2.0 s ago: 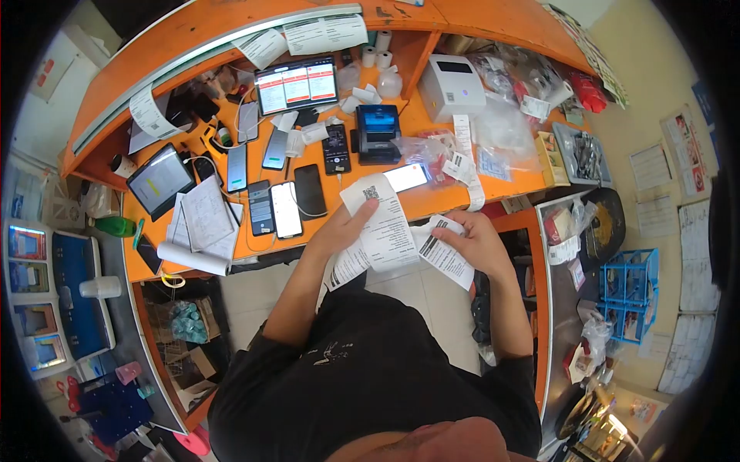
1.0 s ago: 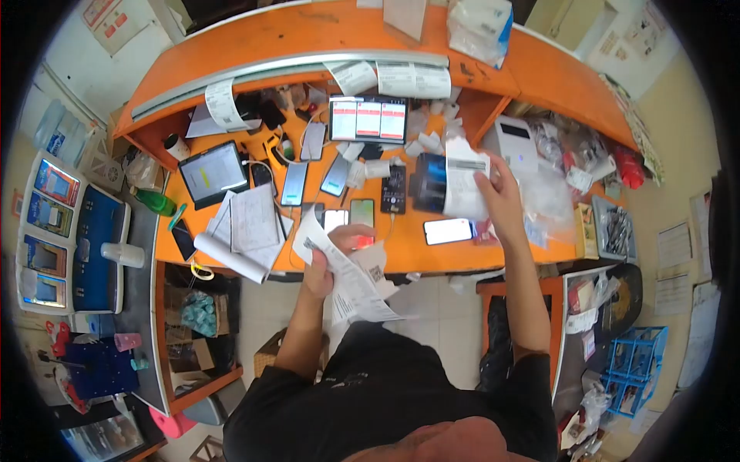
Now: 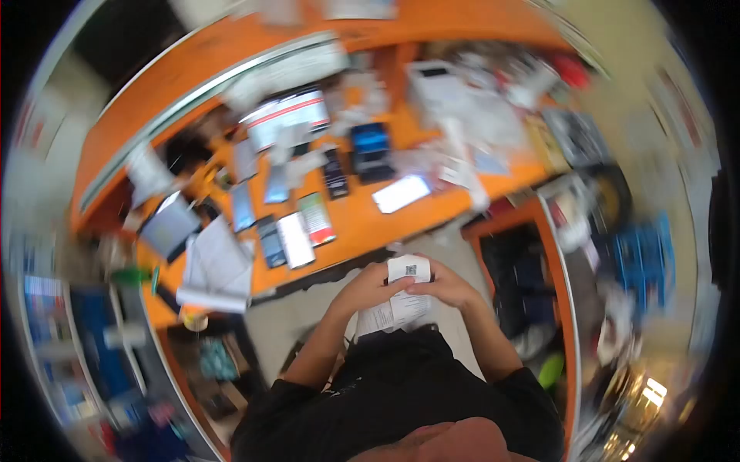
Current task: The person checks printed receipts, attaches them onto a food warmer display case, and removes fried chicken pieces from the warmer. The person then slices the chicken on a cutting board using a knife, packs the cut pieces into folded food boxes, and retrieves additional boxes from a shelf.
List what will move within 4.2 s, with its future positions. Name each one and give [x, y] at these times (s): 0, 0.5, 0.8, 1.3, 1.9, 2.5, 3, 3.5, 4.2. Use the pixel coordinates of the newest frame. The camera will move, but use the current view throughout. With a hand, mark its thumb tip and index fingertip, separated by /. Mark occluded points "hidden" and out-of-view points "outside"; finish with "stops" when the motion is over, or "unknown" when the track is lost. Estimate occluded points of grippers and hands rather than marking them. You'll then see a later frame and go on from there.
short printed receipt: [403, 332] [479, 443] outside outside outside outside hidden hidden hidden
long receipt with QR code: [405, 292] [511, 415] [504, 459] outside outside outside hidden hidden hidden
left hand: [411, 283]/[410, 272] [514, 422]/[524, 417] [505, 460]/[510, 459] outside outside outside unknown
right hand: [408, 289]/[399, 271] [504, 420]/[513, 404] outside outside outside outside unknown

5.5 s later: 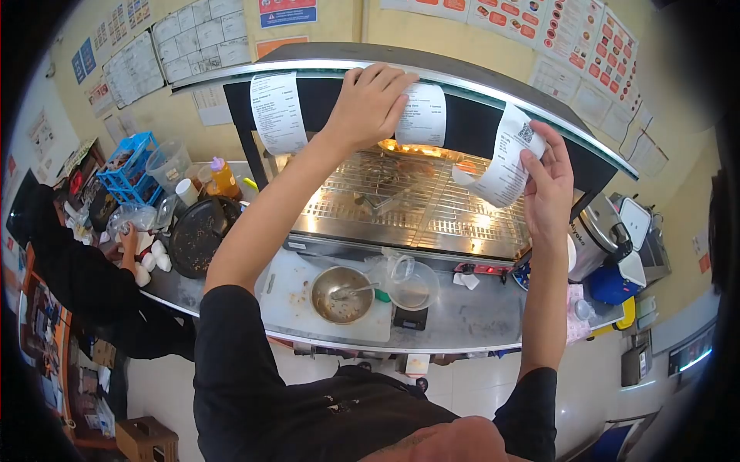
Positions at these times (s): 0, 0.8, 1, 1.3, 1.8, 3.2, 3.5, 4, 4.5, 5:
long receipt with QR code: [509, 159] [458, 218] [447, 221] [449, 238] [468, 230] [472, 158] [469, 152] [468, 143] [464, 140] [465, 130]
left hand: [401, 97]/[411, 81] [444, 240]/[465, 216] [430, 223]/[443, 211] [445, 219]/[449, 211] [455, 263]/[463, 254] [456, 201]/[460, 191] [455, 197]/[459, 187] [453, 189]/[457, 182] [447, 186]/[450, 177] [502, 281]/[497, 259]
right hand: [524, 154]/[533, 125] [492, 237]/[500, 226] [475, 254]/[501, 237] [482, 258]/[492, 225] [495, 194]/[489, 183] [495, 113]/[486, 99] [495, 116]/[487, 101] [496, 118]/[483, 98] [500, 128]/[484, 100] [537, 342]/[530, 334]

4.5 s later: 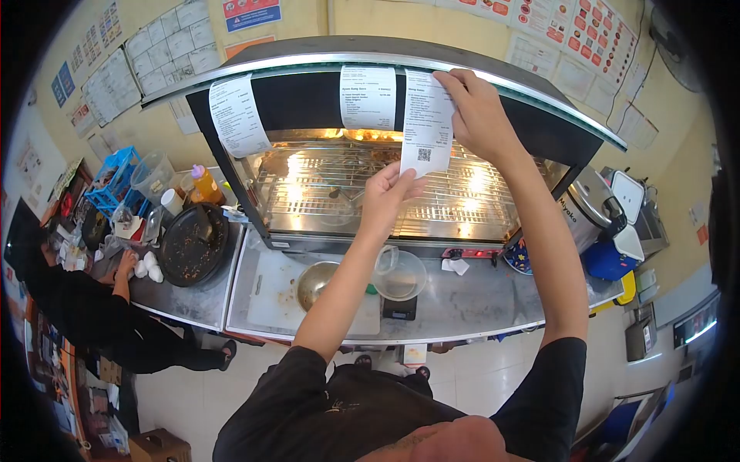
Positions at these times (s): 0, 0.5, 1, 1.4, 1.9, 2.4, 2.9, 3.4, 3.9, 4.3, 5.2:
left hand: [413, 170]/[417, 162] [483, 266]/[477, 243] [592, 367]/[594, 370] [606, 334]/[607, 335] [596, 286]/[597, 284] [548, 388]/[543, 389] [500, 418]/[506, 415] [456, 420]/[460, 409] [464, 415]/[463, 410] [427, 400]/[416, 406] [410, 385]/[406, 386]
right hand: [463, 104]/[442, 76] [505, 338]/[495, 330] [639, 351]/[636, 355] [655, 327]/[655, 327] [631, 267]/[628, 266] [577, 338]/[573, 344] [450, 392]/[445, 395] [416, 399]/[413, 404] [405, 285]/[400, 275] [424, 394]/[421, 398] [418, 391]/[411, 393]

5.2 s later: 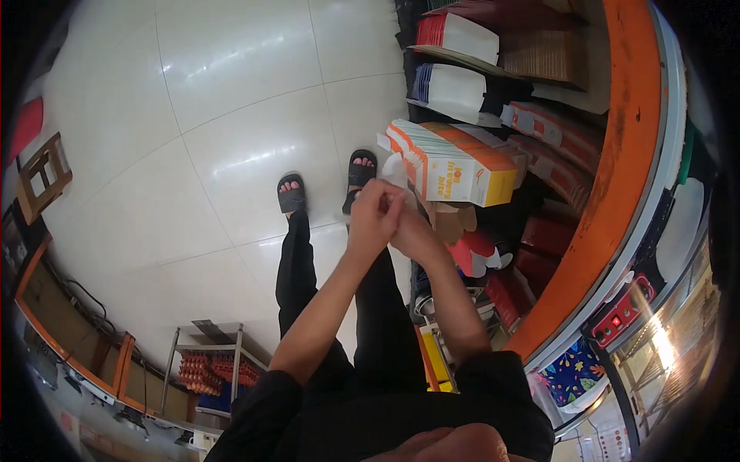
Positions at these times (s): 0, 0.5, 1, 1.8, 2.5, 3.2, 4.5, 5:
steel mixing bowl with fork: hidden hidden hidden hidden hidden hidden [637, 357] [636, 334]
left hand: [399, 200]/[396, 193] [442, 321]/[432, 304] [508, 406]/[500, 406] unknown
right hand: [377, 221]/[370, 202] [430, 286]/[463, 239] [556, 332]/[585, 302] [639, 422]/[635, 418] unknown

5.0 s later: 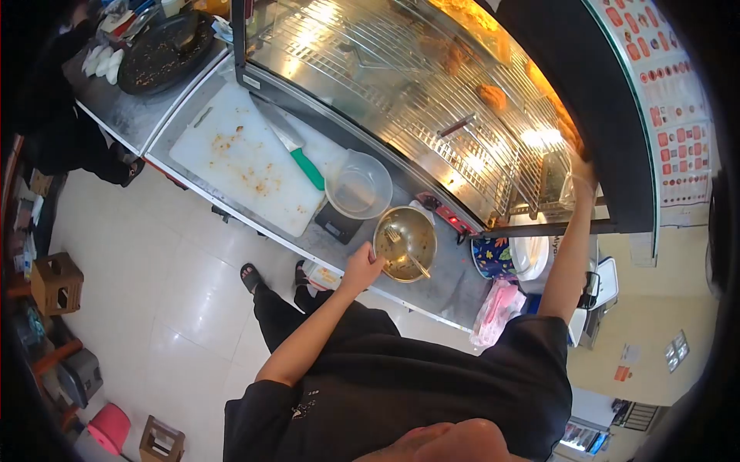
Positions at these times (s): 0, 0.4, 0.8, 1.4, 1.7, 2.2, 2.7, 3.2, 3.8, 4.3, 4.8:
steel mixing bowl with fork: [405, 244] [423, 245] [427, 245] [431, 244] [435, 244] stops
thick fried chicken piece: hidden hidden hidden [572, 190] [477, 207] [234, 149] [195, 136] [210, 146] [242, 166] [261, 148] [261, 148]
flat fried chicken piece: hidden hidden hidden [581, 197] [499, 213] [240, 151] [260, 135] [249, 129] stops
green-handled knife: [290, 143] [290, 143] [290, 143] [290, 143] [290, 143] [290, 143] [290, 143] [282, 136] [280, 158] [281, 176] [276, 180]
left hand: [384, 257]/[371, 261] [403, 258]/[393, 259] [408, 258]/[399, 259] [414, 256]/[405, 257] [420, 258]/[412, 259] [204, 237]/[211, 235] [207, 151]/[205, 132] [214, 168]/[221, 147] [248, 190]/[251, 167] [267, 152]/[272, 144] [315, 166]/[317, 167]
right hand: [570, 142]/[580, 132] [569, 139]/[583, 131] [570, 143]/[588, 136] [558, 178]/[583, 179] [495, 211]/[479, 191] [236, 162]/[251, 145] [238, 140]/[259, 127] [294, 176]/[303, 154] [272, 197]/[285, 191] [277, 208]/[285, 207] [269, 217]/[277, 213]

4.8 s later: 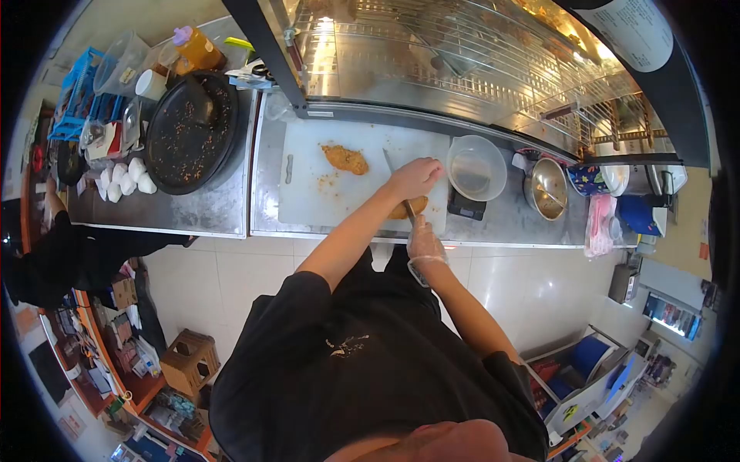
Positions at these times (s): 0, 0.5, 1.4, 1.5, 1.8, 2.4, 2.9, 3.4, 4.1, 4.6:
thick fried chicken piece: [406, 208] [406, 208] [406, 208] [406, 208] [406, 208] [380, 196] [380, 186] [391, 196] stops
green-handled knife: [402, 195] [409, 190] [415, 187] [415, 183] [426, 183] [431, 209] [432, 228] [426, 220] [399, 199] [391, 198]
left hand: [439, 174]/[438, 171] [444, 163]/[444, 163] [449, 158]/[444, 164] [446, 159]/[443, 164] [399, 169]/[400, 166] [383, 194]/[372, 178] [388, 191]/[374, 173] [390, 206]/[384, 188] [412, 153]/[410, 153] [410, 150]/[408, 150]
right hand: [416, 233]/[419, 225] [426, 230]/[428, 220] [428, 223]/[429, 212] [426, 218]/[427, 206] [433, 215]/[437, 208] [437, 238]/[437, 222] [443, 259]/[445, 248] [433, 253]/[436, 248] [407, 230]/[409, 216] [399, 227]/[403, 218]

